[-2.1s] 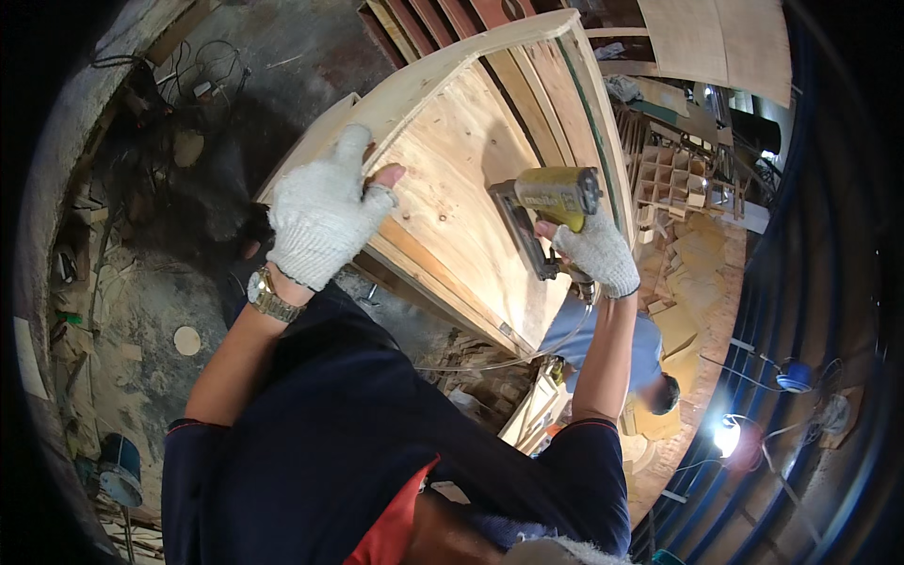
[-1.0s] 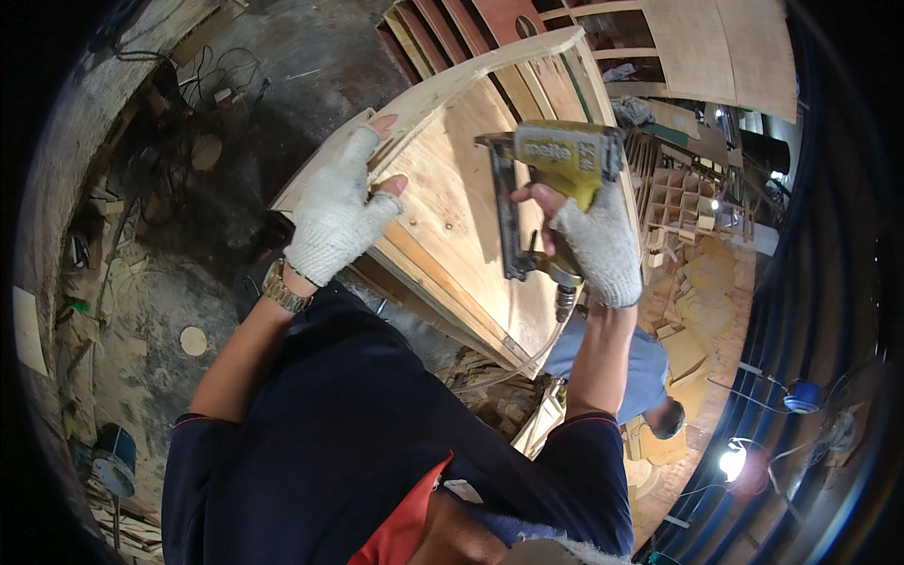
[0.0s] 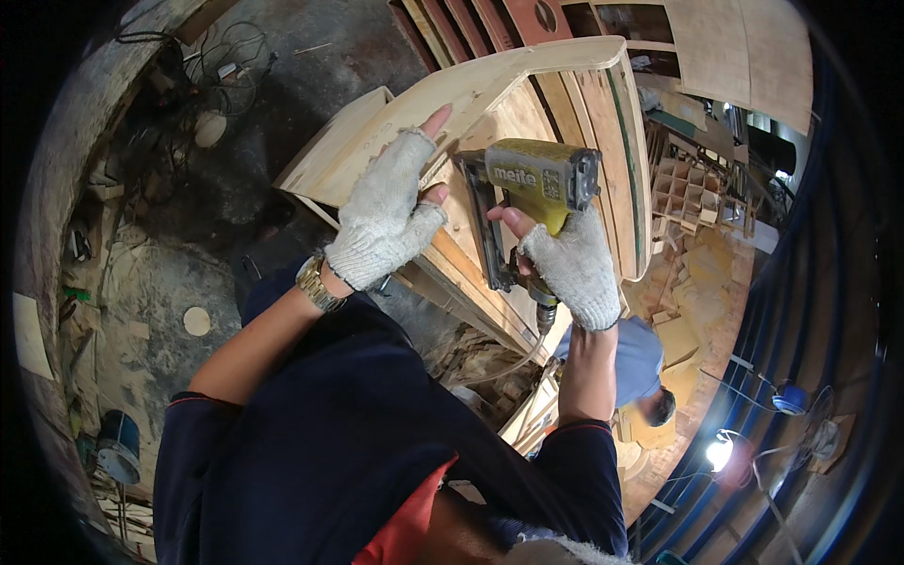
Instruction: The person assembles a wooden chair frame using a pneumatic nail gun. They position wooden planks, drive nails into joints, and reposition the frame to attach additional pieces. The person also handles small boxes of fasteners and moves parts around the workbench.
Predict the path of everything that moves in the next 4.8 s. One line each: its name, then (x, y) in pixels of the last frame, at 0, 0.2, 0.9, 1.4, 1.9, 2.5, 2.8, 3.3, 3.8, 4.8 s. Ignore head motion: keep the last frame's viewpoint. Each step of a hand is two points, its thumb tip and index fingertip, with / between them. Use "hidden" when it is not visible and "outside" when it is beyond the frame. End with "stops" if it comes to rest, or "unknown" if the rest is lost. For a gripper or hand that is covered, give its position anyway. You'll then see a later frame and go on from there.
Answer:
yellow pneumatic nail gun: (525, 195) (519, 193) (511, 219) (499, 233) (513, 252) (535, 307) (540, 322) (603, 351) (594, 307) (581, 315)
left hand: (428, 191)/(440, 114) (436, 186)/(443, 107) (414, 162)/(393, 97) (414, 165)/(376, 91) (405, 148)/(364, 81) (386, 125)/(341, 68) (499, 180)/(517, 133) (566, 253)/(576, 238) (539, 253)/(562, 243) (538, 256)/(559, 241)
right hand: (502, 214)/(510, 190) (502, 214)/(514, 187) (489, 239)/(502, 203) (482, 271)/(497, 232) (503, 283)/(511, 255) (530, 336)/(542, 309) (537, 350)/(549, 326) (593, 352)/(593, 341) (595, 308)/(593, 293) (579, 321)/(577, 312)

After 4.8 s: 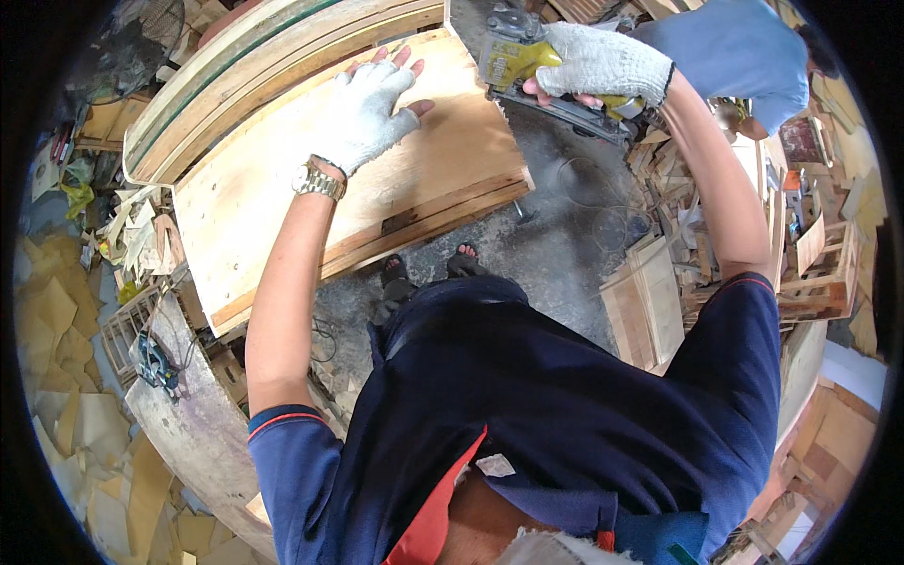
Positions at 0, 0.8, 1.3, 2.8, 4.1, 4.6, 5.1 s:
yellow pneumatic nail gun: (534, 68) (573, 115) (556, 135) (336, 196) (447, 390) (400, 495) (407, 467)
left hand: (422, 104)/(417, 66) (423, 103)/(416, 59) (427, 100)/(421, 56) (386, 5)/(446, 11) (370, 188)/(380, 125) (378, 445)/(416, 423) (337, 401)/(349, 388)
right hand: (533, 78)/(535, 68) (582, 138)/(568, 117) (567, 173)/(561, 140) (359, 241)/(339, 164) (432, 398)/(459, 384) (396, 489)/(407, 492) (402, 462)/(418, 460)

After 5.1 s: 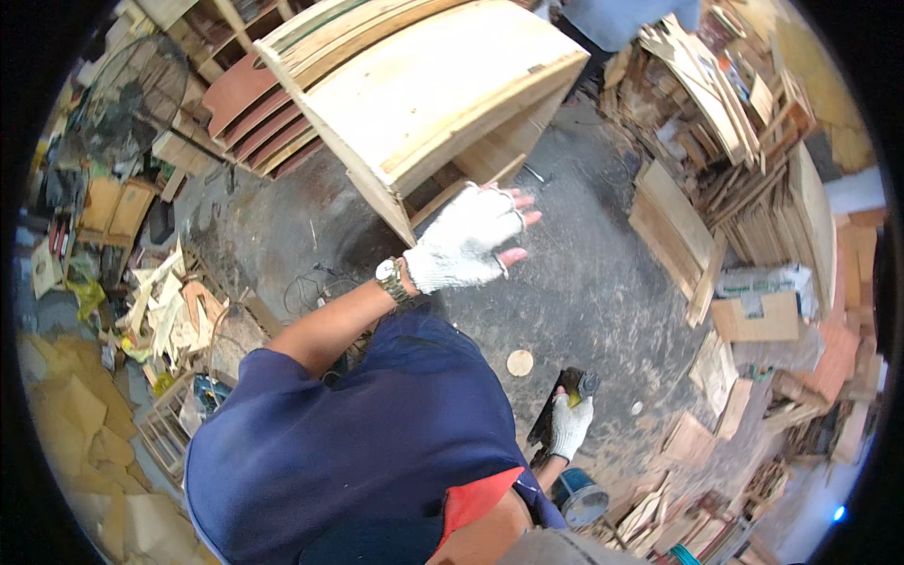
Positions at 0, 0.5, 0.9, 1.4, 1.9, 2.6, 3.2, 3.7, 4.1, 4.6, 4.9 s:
yellow pneumatic nail gun: (568, 395) (573, 224) (605, 140) (624, 90) (603, 69) (533, 28) (483, 33) (528, 20) (591, 38) (599, 331) (539, 478)
left hand: (518, 255)/(534, 217) (366, 138)/(366, 105) (383, 145)/(377, 101) (376, 112)/(349, 88) (368, 110)/(326, 96) (384, 118)/(354, 93) (386, 108)/(355, 85) (391, 107)/(359, 85) (440, 127)/(412, 84) (452, 167)/(471, 114) (447, 125)/(463, 82)
right hand: (561, 392)/(575, 383) (569, 246)/(582, 239) (588, 152)/(607, 147) (608, 116)/(611, 116) (590, 106)/(592, 94) (553, 24)/(532, 3) (520, 28)/(486, 15) (552, 16)/(532, 10) (588, 43)/(580, 35) (578, 372)/(584, 379) (497, 474)/(497, 489)

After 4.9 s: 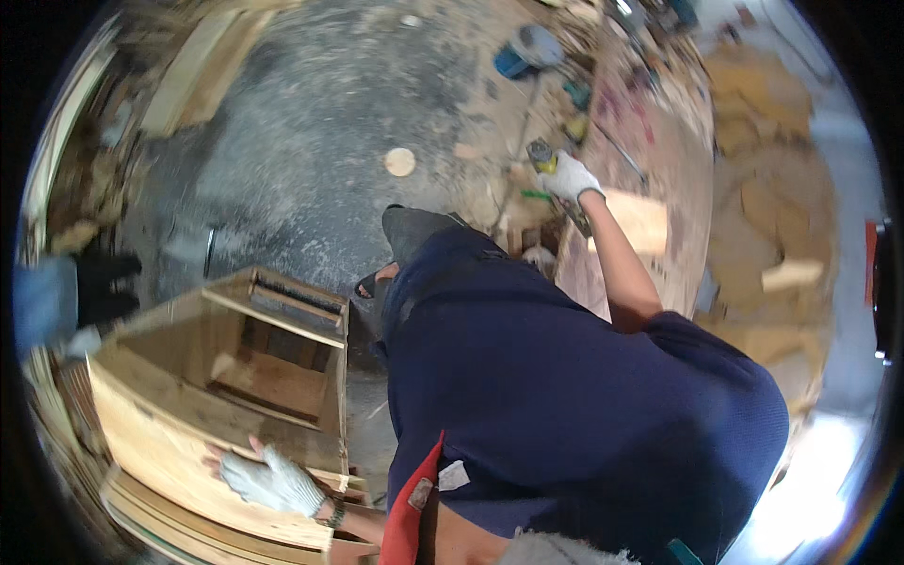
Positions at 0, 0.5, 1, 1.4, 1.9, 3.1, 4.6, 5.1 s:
yellow pneumatic nail gun: (548, 167) (635, 227) hidden hidden hidden (627, 246) stops
wooden chair frame: (226, 410) (226, 410) (226, 410) (215, 433) (224, 422) (280, 176) (338, 178) (338, 178)
left hand: (246, 436)/(204, 448) (253, 454)/(213, 468) outside outside outside (450, 113)/(452, 101) (324, 327)/(334, 329) (277, 317)/(292, 319)
right hand: (539, 179)/(553, 168) (614, 224)/(631, 213) (553, 136)/(573, 123) (262, 300)/(231, 252) (263, 412)/(232, 349) (517, 194)/(501, 200) (455, 278)/(463, 268) (479, 309)/(488, 312)

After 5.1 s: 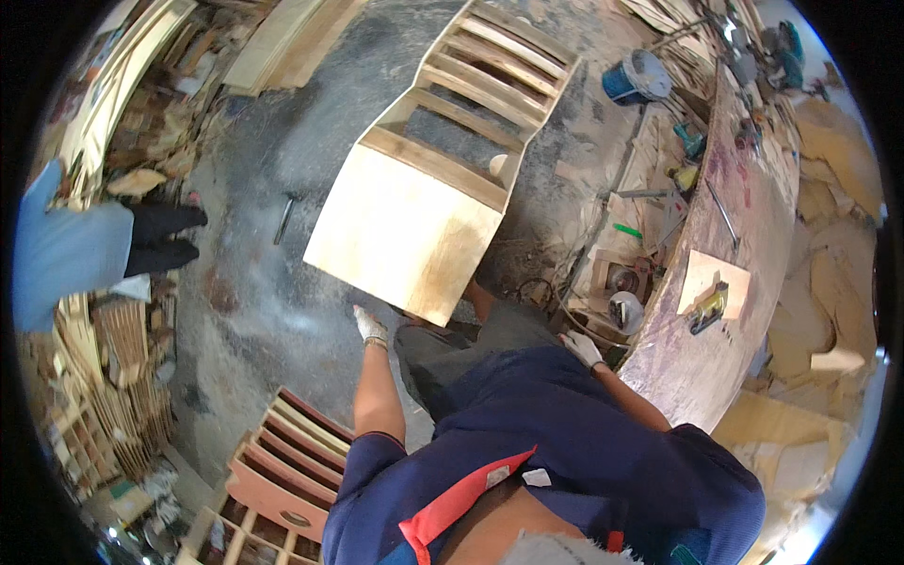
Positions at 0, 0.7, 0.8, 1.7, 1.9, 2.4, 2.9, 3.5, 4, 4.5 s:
yellow pneumatic nail gun: (708, 307) (708, 307) (708, 307) (708, 307) (708, 307) (708, 307) (708, 307) (708, 307) (705, 311) (692, 350)
wooden chair frame: (438, 169) (445, 175) (448, 166) outside outside outside (579, 7) outside outside outside
left hand: (350, 304)/(364, 308) (353, 272)/(372, 260) (357, 263)/(376, 252) outside (325, 46)/(330, 61) (431, 46)/(419, 34) (449, 81)/(434, 59) (432, 61)/(424, 44) (533, 118)/(555, 133) (521, 135)/(541, 150)
right hand: (560, 338)/(566, 342) (524, 411)/(523, 411) (521, 402)/(519, 403) (663, 7)/(700, 5) outside outside outside (691, 285)/(704, 296) (683, 315)/(700, 321) (671, 299)/(682, 323)

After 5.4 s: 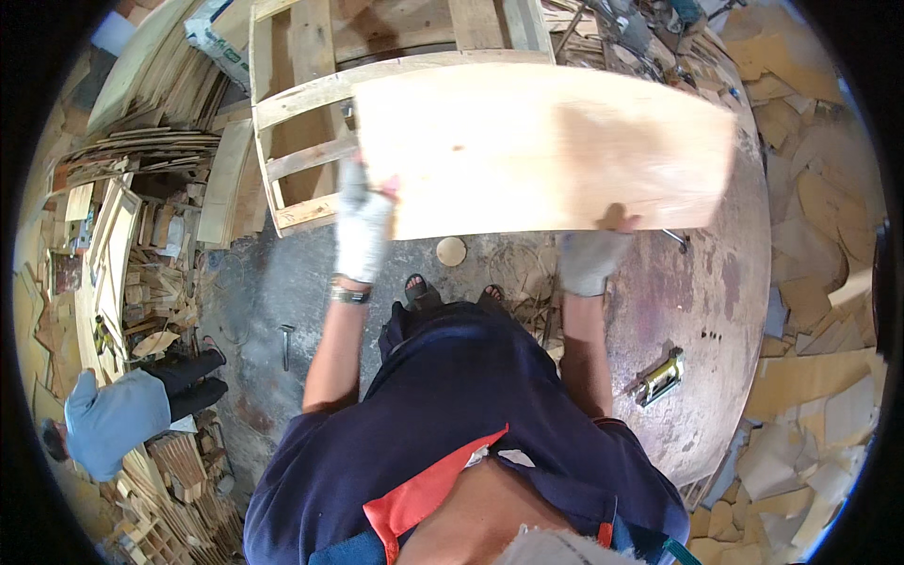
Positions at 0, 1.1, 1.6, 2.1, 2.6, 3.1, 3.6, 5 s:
rectangular plywood panel: (544, 148) (399, 131) (393, 130) (401, 127) (395, 135) (398, 134) (404, 134) (394, 177)
metal claw hammer: (675, 237) (675, 237) (675, 237) (675, 237) (675, 237) (675, 237) (675, 237) (697, 223)
left hand: (392, 180)/(378, 150) (328, 218)/(291, 193) (323, 216)/(289, 189) (321, 213)/(288, 184) (447, 67)/(417, 56) (450, 76)/(410, 60) (411, 69)/(374, 63) (446, 126)/(415, 106)
right hand: (633, 217)/(601, 197) (563, 133)/(567, 124) (563, 136)/(575, 124) (561, 138)/(571, 131) (564, 135)/(574, 131) (558, 139)/(573, 130) (561, 186)/(580, 178) (677, 222)/(677, 227)

